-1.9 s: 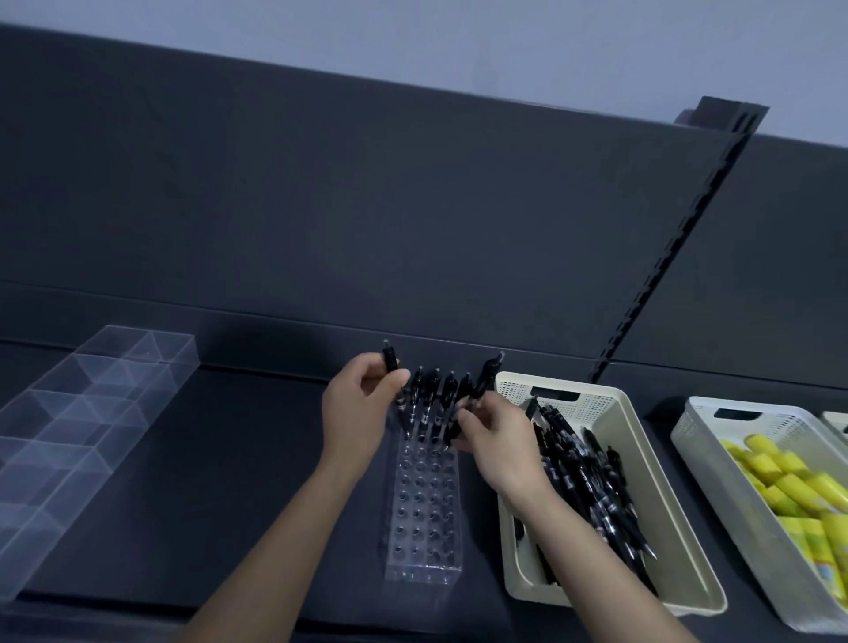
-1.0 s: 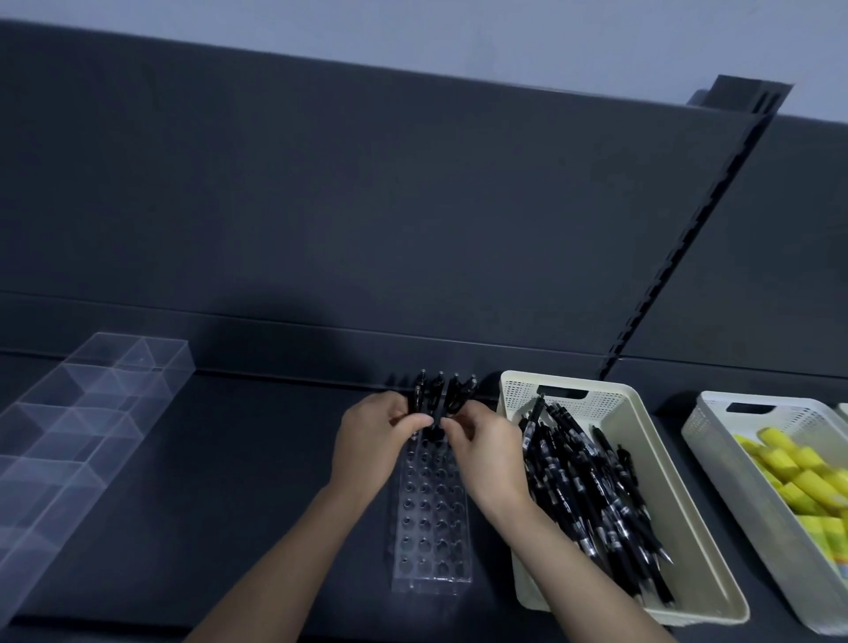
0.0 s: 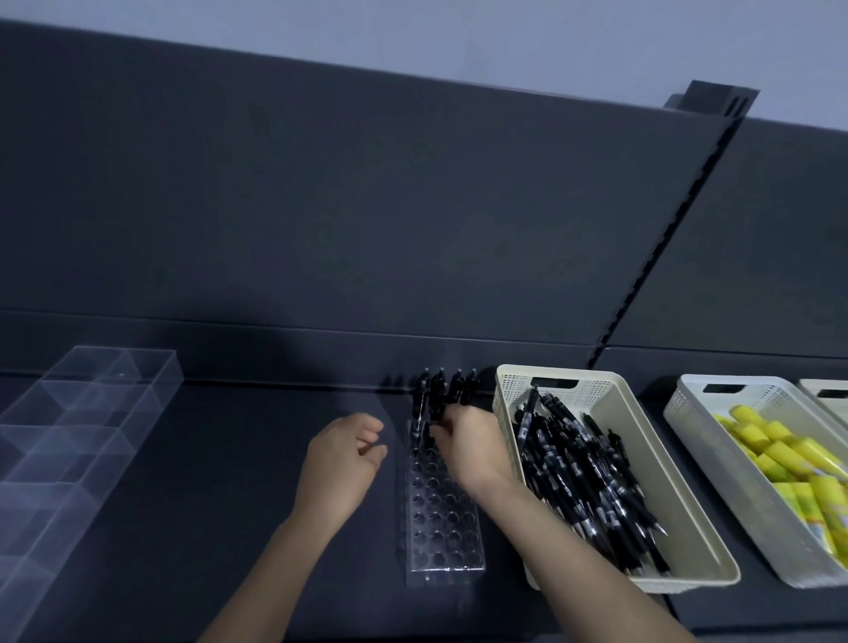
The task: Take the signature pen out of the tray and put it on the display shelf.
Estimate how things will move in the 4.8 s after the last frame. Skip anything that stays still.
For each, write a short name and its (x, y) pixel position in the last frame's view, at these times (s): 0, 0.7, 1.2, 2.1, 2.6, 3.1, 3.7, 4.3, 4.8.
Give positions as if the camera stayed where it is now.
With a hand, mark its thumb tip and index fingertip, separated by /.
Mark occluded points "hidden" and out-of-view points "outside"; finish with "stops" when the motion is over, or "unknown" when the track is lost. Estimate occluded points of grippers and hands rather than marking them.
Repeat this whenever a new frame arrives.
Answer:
bunch of black pens: hidden hidden (577, 479) (568, 426) (547, 406) (350, 404) (324, 418) (328, 423) (385, 435)
black pen: hidden hidden hidden hidden hidden (543, 396) (472, 404) (454, 413) hidden
left hand: (379, 444)/(382, 428) (509, 452)/(513, 448) (607, 462)/(549, 424) (566, 389)/(556, 383) (536, 365)/(527, 363) (336, 373)/(315, 365) (320, 374)/(321, 370) (331, 381)/(340, 378) (409, 414)/(413, 414)
right hand: (438, 424)/(443, 434) (589, 438)/(567, 433) (665, 435)/(638, 413) (669, 443)/(639, 410) (587, 469)/(583, 476) (524, 418)/(533, 421) (466, 409)/(475, 426) (447, 423)/(460, 439) (410, 412)/(407, 422)

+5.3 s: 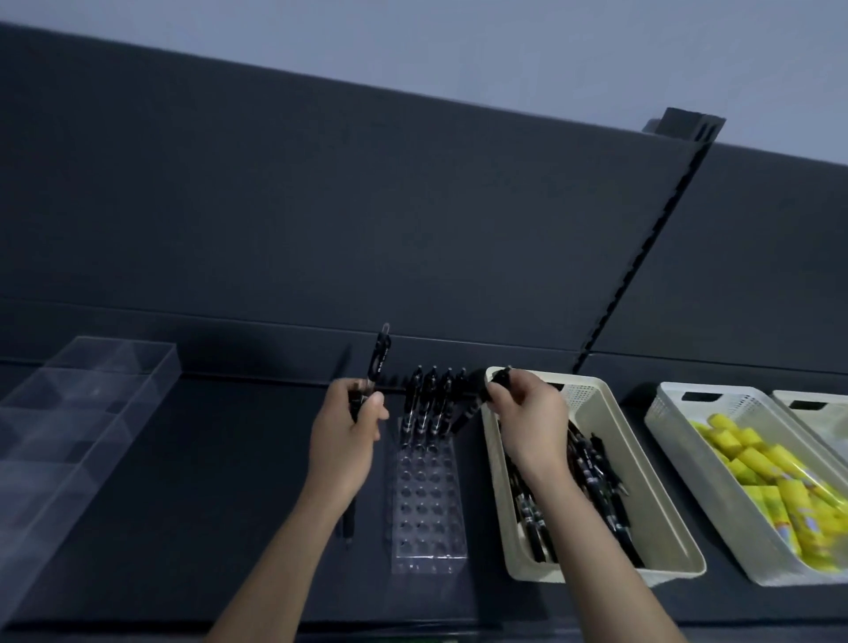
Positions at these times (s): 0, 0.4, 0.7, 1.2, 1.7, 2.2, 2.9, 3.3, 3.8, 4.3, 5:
bunch of black pens: (362, 424) (368, 424) (373, 423) (342, 411) (325, 427) (341, 437) (344, 413) (349, 410) (369, 410) (408, 414) hidden
black pen: (480, 400) (461, 406) (456, 408) hidden hidden hidden hidden hidden hidden hidden hidden
black pen: hidden hidden hidden (466, 383) (426, 406) hidden hidden hidden hidden hidden hidden
black pen: hidden hidden hidden hidden hidden hidden (458, 413) (440, 409) (435, 415) (454, 424) (441, 416)
left hand: (372, 390)/(377, 390) (377, 395)/(384, 403) (386, 404)/(393, 405) (362, 386)/(371, 390) (335, 376)/(346, 395) (339, 362)/(357, 387) (329, 378)/(343, 369) (351, 376)/(355, 360) (381, 397)/(378, 382) (411, 411)/(407, 396) (425, 495)/(399, 444)
right hand: (492, 384)/(496, 399) (466, 396)/(478, 412) (463, 395)/(472, 400) (461, 378)/(455, 369) (418, 410)/(435, 430) (382, 454)/(396, 455) (449, 433)/(451, 421) (434, 422)/(434, 423) (428, 434)/(435, 440) (448, 428)/(459, 439) (441, 427)/(446, 442)

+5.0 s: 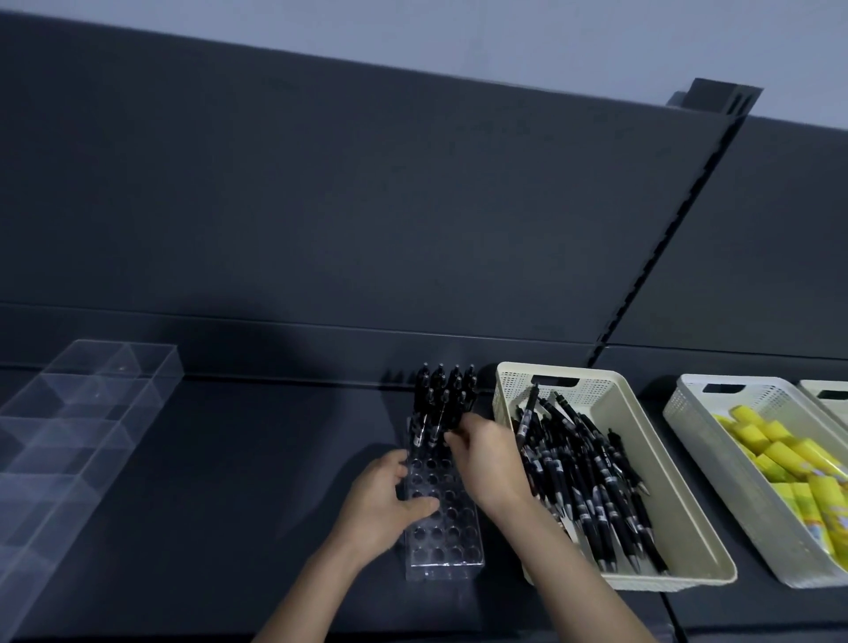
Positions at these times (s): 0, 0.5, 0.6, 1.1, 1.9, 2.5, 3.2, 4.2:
bunch of black pens: hidden hidden hidden hidden (622, 479) (621, 473) (593, 429) (591, 396)
black pen: hidden hidden hidden hidden hidden hidden (599, 435) (647, 363)
left hand: (437, 498)/(409, 445) (442, 467)/(436, 447) (470, 470)/(467, 458) (574, 456)/(540, 393) (633, 470)/(599, 447) (616, 447)/(598, 446) (603, 397)/(597, 410) (614, 383)/(609, 381)
right hand: (451, 428)/(458, 443) (531, 440)/(523, 422) (557, 447)/(552, 431) (669, 461)/(645, 440) (718, 466)/(692, 438) (707, 463)/(691, 439) (610, 439)/(611, 431) (631, 355)/(637, 371)

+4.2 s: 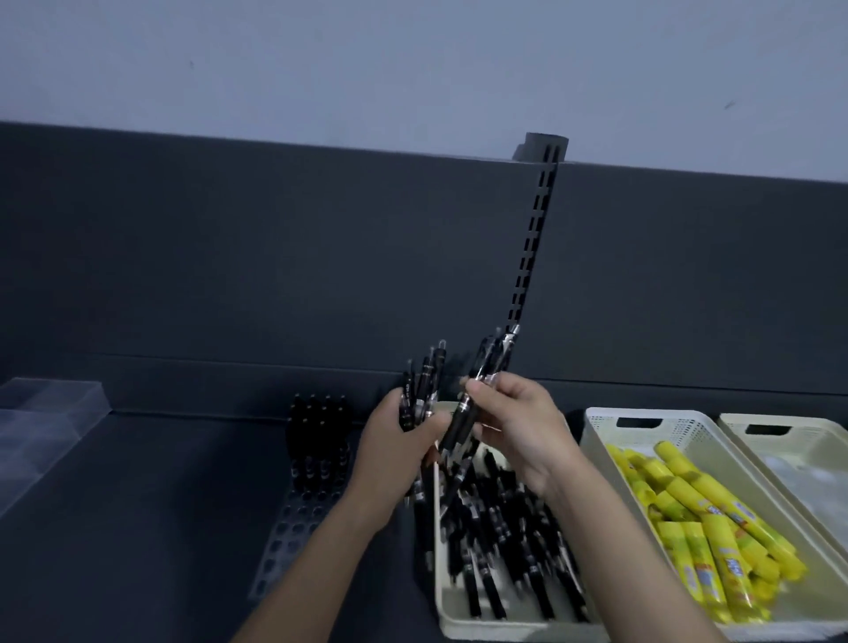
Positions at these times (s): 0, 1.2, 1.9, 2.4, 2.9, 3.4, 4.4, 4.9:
bunch of black pens: (423, 424) (209, 467) (237, 474) (195, 499) (181, 491) (216, 489) (187, 497) (219, 465)
black pen: (480, 391) (347, 448) hidden hidden hidden hidden hidden hidden
black pen: hidden hidden (283, 440) (300, 450) (297, 453) hidden hidden hidden
black pen: hidden hidden hidden hidden hidden (264, 447) (299, 456) hidden
left hand: (446, 410)/(442, 409) (238, 459)/(223, 444) (274, 483)/(261, 452) (206, 459)/(207, 461) (199, 455)/(198, 455) (256, 471)/(249, 465) (198, 444)/(200, 477) (229, 432)/(229, 452)
right hand: (466, 383)/(469, 399) (341, 458)/(343, 465) (268, 455)/(261, 453) (296, 452)/(293, 465) (287, 465)/(298, 492) (260, 446)/(258, 455) (299, 471)/(307, 490) (260, 544)/(248, 541)

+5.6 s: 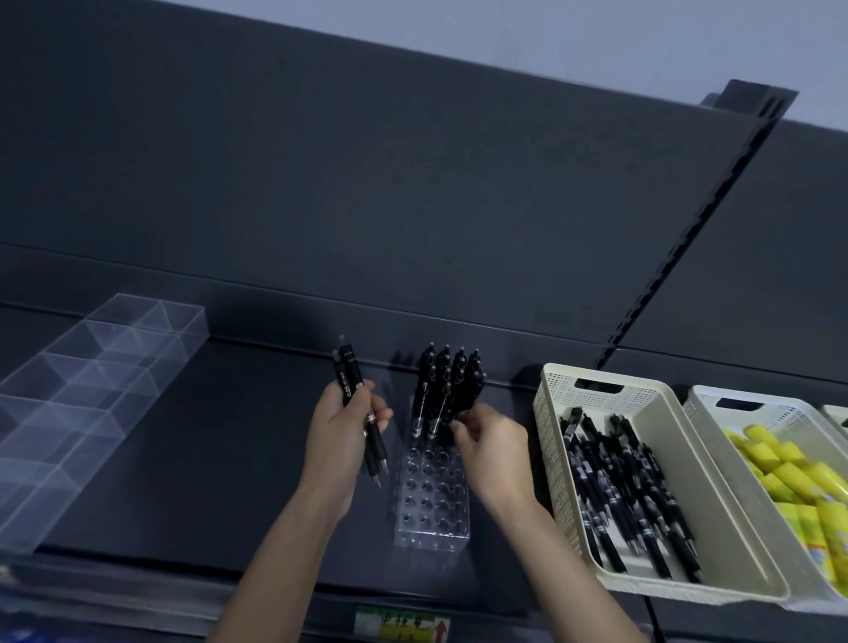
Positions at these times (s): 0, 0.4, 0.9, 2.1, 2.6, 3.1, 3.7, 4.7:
bunch of black pens: (360, 411) (372, 413) (432, 413) (417, 418) (424, 415) hidden hidden hidden
black pen: hidden hidden (448, 413) (465, 425) (466, 426) hidden hidden hidden
left hand: (361, 387)/(377, 387) (375, 396)/(388, 386) (447, 413)/(465, 402) (427, 433)/(425, 423) (429, 434)/(417, 437) (482, 437)/(478, 432) (647, 477)/(618, 449) (631, 455)/(611, 441)
right hand: (458, 419)/(459, 419) (454, 433)/(460, 435) (439, 432)/(444, 438) (458, 453)/(457, 433) (457, 458)/(457, 450) (526, 439)/(522, 424) (706, 458)/(688, 454) (693, 450)/(679, 454)

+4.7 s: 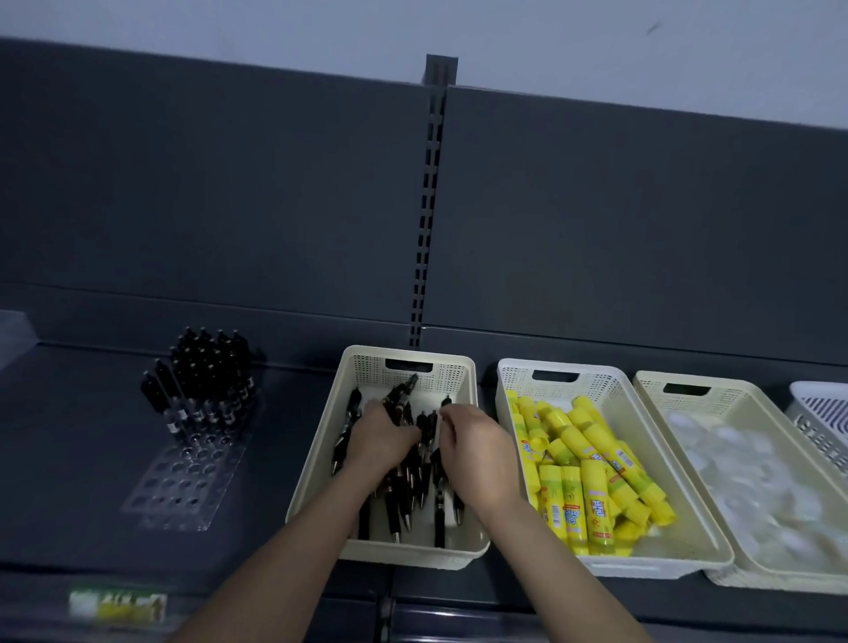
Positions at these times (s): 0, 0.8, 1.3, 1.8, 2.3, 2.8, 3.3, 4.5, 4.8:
bunch of black pens: (395, 457) (342, 399) (289, 416) (177, 401) (39, 412) (33, 424) (34, 454) (56, 481) (40, 489)
black pen: hidden (411, 461) (412, 458) (283, 365) (183, 390) (189, 400) hidden hidden hidden
black pen: hidden (361, 323) (313, 338) (221, 322) (82, 331) (77, 351) (82, 369) (207, 397) hidden
left hand: (414, 429)/(398, 417) (354, 363)/(351, 351) (307, 377)/(304, 366) (208, 365)/(203, 348) (75, 373)/(59, 371) (63, 394)/(57, 383) (87, 413)/(80, 389) (84, 410)/(81, 424) (84, 417)/(71, 432)
right hand: (447, 417)/(444, 423) (410, 419)/(411, 426) (396, 429)/(401, 432) (285, 351)/(277, 361) (184, 389)/(174, 401) (184, 406)/(197, 421) (76, 348)/(65, 364) (205, 405)/(202, 418) (124, 419)/(124, 432)

